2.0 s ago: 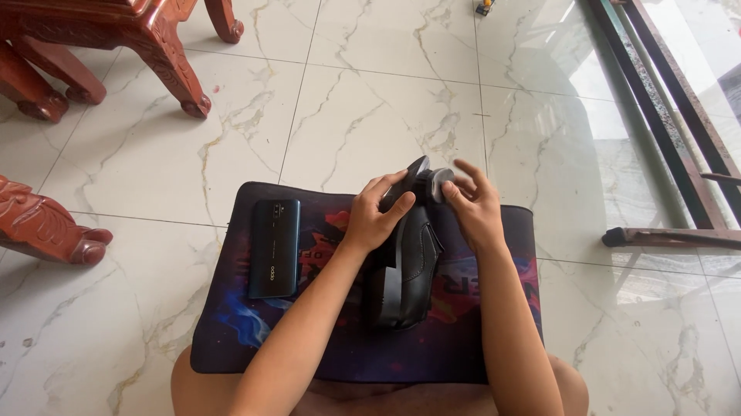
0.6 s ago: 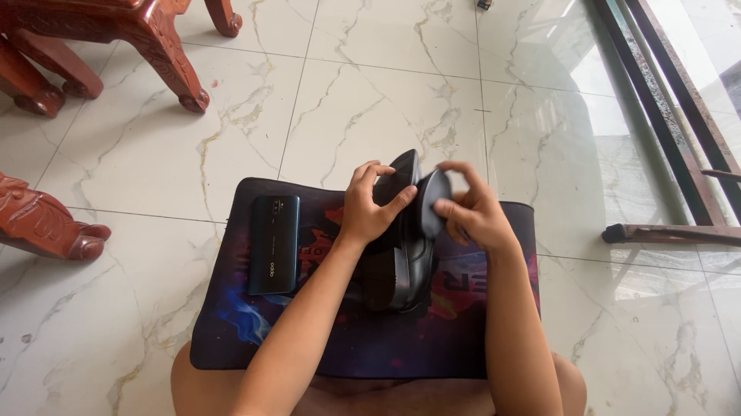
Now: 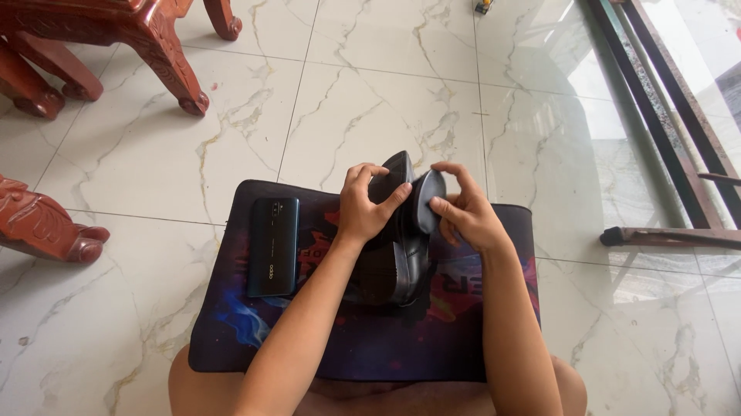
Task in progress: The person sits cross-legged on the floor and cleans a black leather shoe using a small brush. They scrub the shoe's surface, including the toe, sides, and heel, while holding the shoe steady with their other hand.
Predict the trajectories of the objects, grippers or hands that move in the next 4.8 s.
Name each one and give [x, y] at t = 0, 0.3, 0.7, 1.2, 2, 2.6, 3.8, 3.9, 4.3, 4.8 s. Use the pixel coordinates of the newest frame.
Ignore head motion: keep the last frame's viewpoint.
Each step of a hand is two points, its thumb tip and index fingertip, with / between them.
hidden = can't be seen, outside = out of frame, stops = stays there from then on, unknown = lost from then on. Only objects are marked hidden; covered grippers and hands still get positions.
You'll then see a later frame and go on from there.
small black oval shoe brush: [427, 202] [427, 204] [423, 218] [425, 232] [423, 235] [423, 209] [433, 200] [428, 235] [433, 207] [423, 193]
left hand: [411, 187]/[386, 175] [409, 186]/[386, 174] [409, 185]/[387, 173] [409, 185]/[389, 174] [409, 187]/[389, 175] [410, 187]/[390, 176] [411, 192]/[395, 179] [410, 190]/[394, 178] [402, 190]/[390, 174] [402, 194]/[394, 159]
right hand: [439, 200]/[440, 165] [434, 209]/[432, 170] [431, 218]/[428, 175] [429, 233]/[421, 187] [429, 232]/[422, 187] [428, 208]/[433, 169] [441, 197]/[446, 170] [431, 238]/[428, 190] [443, 200]/[444, 173] [444, 185]/[426, 177]

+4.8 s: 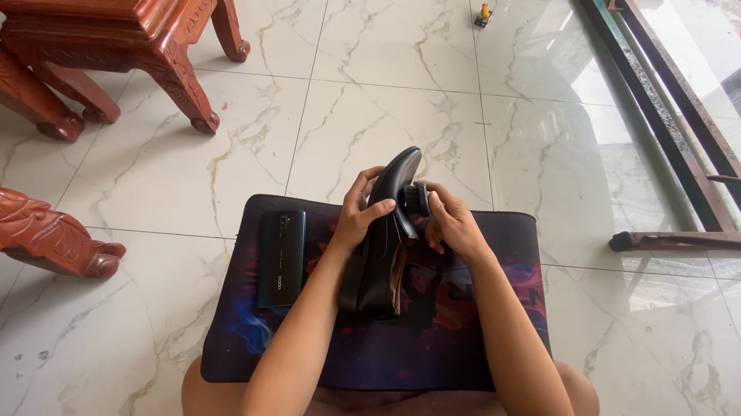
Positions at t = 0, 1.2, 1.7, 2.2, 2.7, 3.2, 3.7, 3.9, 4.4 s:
black leather shoe: [386, 238] [390, 243] [380, 231] [369, 222] [366, 219] [369, 222] [375, 227] [376, 230] [383, 251]
small black oval shoe brush: [417, 200] [429, 217] [419, 231] [412, 233] [414, 245] [414, 240] [413, 232] [415, 237] [420, 236]
left hand: [395, 201]/[388, 169] [390, 200]/[387, 170] [369, 192]/[358, 162] [349, 184]/[333, 157] [343, 184]/[330, 157] [352, 185]/[340, 159] [363, 189]/[354, 162] [367, 190]/[360, 162] [387, 210]/[392, 168]
right hand: [436, 192]/[419, 185] [440, 195]/[431, 192] [422, 208]/[413, 224] [414, 216]/[419, 230] [410, 229]/[430, 252] [412, 227]/[432, 251] [414, 215]/[429, 242] [416, 215]/[429, 239] [417, 220]/[433, 235]

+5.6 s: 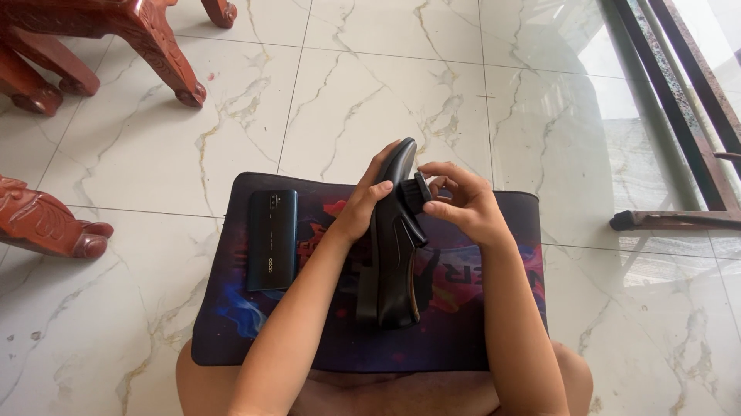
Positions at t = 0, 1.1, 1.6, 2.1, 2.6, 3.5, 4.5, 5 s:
black leather shoe: [394, 236] [391, 233] [390, 231] [391, 233] [396, 237] [398, 238] [402, 255] [404, 256]
small black oval shoe brush: [417, 193] [434, 223] [439, 233] [434, 223] [436, 217] [426, 203] [434, 175] [439, 172]
left hand: [389, 182]/[400, 140] [388, 183]/[395, 143] [388, 181]/[394, 144] [391, 183]/[396, 147] [396, 184]/[402, 149] [396, 180]/[404, 151] [408, 206]/[415, 157] [410, 207]/[416, 158]
right hand: [425, 206]/[425, 169] [448, 242]/[431, 201] [462, 254]/[438, 213] [450, 243]/[432, 199] [451, 238]/[436, 196] [433, 222]/[428, 176] [436, 191]/[446, 153] [443, 181]/[449, 150]

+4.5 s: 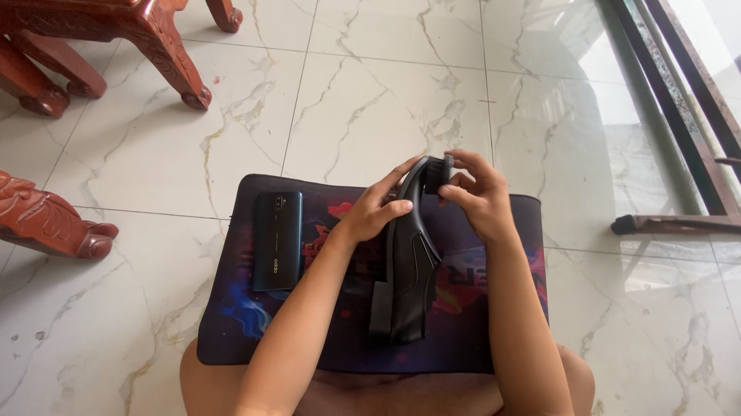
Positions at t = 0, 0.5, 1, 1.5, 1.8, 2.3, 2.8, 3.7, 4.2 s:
small black oval shoe brush: [438, 174] [443, 172] [445, 175] [443, 176] [435, 186] [443, 181] [443, 205] [448, 188] [452, 180]
left hand: [412, 205]/[419, 157] [414, 206]/[420, 158] [416, 208]/[426, 161] [418, 205]/[427, 157] [415, 197]/[420, 153] [418, 187]/[424, 154] [423, 190]/[424, 160] [427, 195]/[427, 164] [422, 189]/[416, 176]
right hand: [439, 191]/[449, 153] [447, 181]/[453, 151] [451, 177]/[454, 154] [445, 187]/[453, 158] [445, 187]/[441, 165] [457, 167]/[453, 153] [445, 197]/[447, 160] [462, 174]/[458, 157] [471, 166]/[463, 156]

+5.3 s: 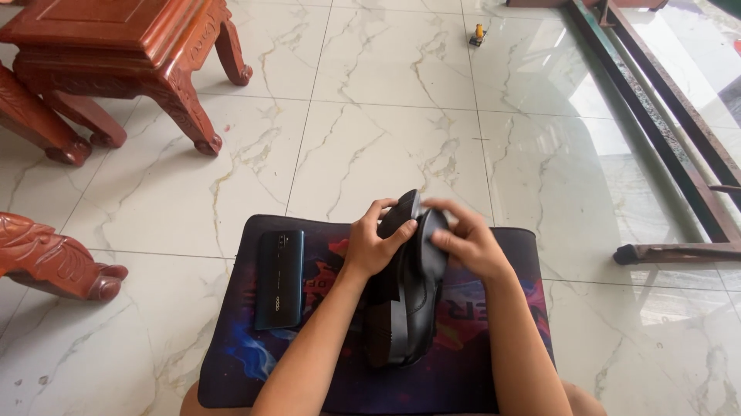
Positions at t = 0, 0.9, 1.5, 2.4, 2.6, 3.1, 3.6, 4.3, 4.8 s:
black leather shoe: [405, 283] [401, 275] [401, 275] [399, 274] [396, 274] [396, 272] [396, 273] [396, 275] [394, 265]
small black oval shoe brush: [432, 243] [428, 243] [430, 245] [429, 250] [430, 272] [427, 240] [430, 247] [427, 236] [421, 229]
left hand: [415, 224]/[398, 204] [405, 210]/[382, 195] [405, 212]/[381, 195] [408, 210]/[383, 195] [407, 211]/[382, 195] [406, 212]/[383, 196] [403, 213]/[386, 195] [401, 217]/[391, 196] [383, 215]/[382, 187]
right hand: [432, 232]/[426, 202] [430, 238]/[429, 199] [432, 239]/[431, 207] [430, 245]/[425, 213] [429, 270]/[418, 234] [431, 226]/[425, 202] [430, 234]/[421, 210] [438, 210]/[421, 216] [448, 208]/[401, 204]

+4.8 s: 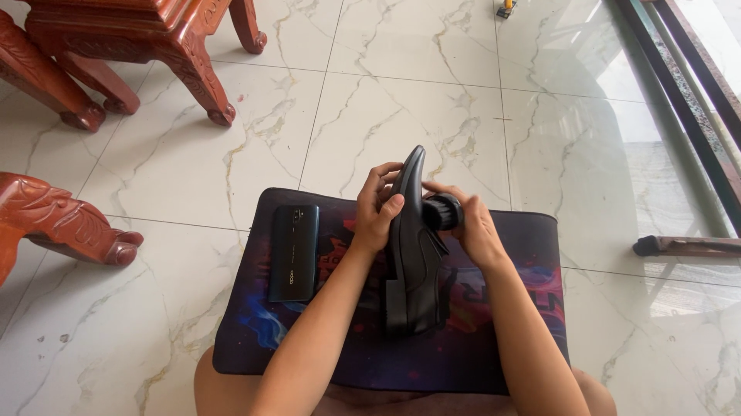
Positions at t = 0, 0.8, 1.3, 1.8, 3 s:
small black oval shoe brush: [441, 211] [438, 210] [448, 205] [459, 196] [465, 190]
left hand: [402, 195]/[402, 166] [404, 209]/[408, 166] [405, 210]/[420, 169] [423, 220]/[441, 186] [430, 215]/[435, 182]
right hand: [473, 190]/[421, 184] [454, 202]/[446, 198] [466, 205]/[460, 190] [480, 186]/[470, 189] [484, 186]/[480, 182]

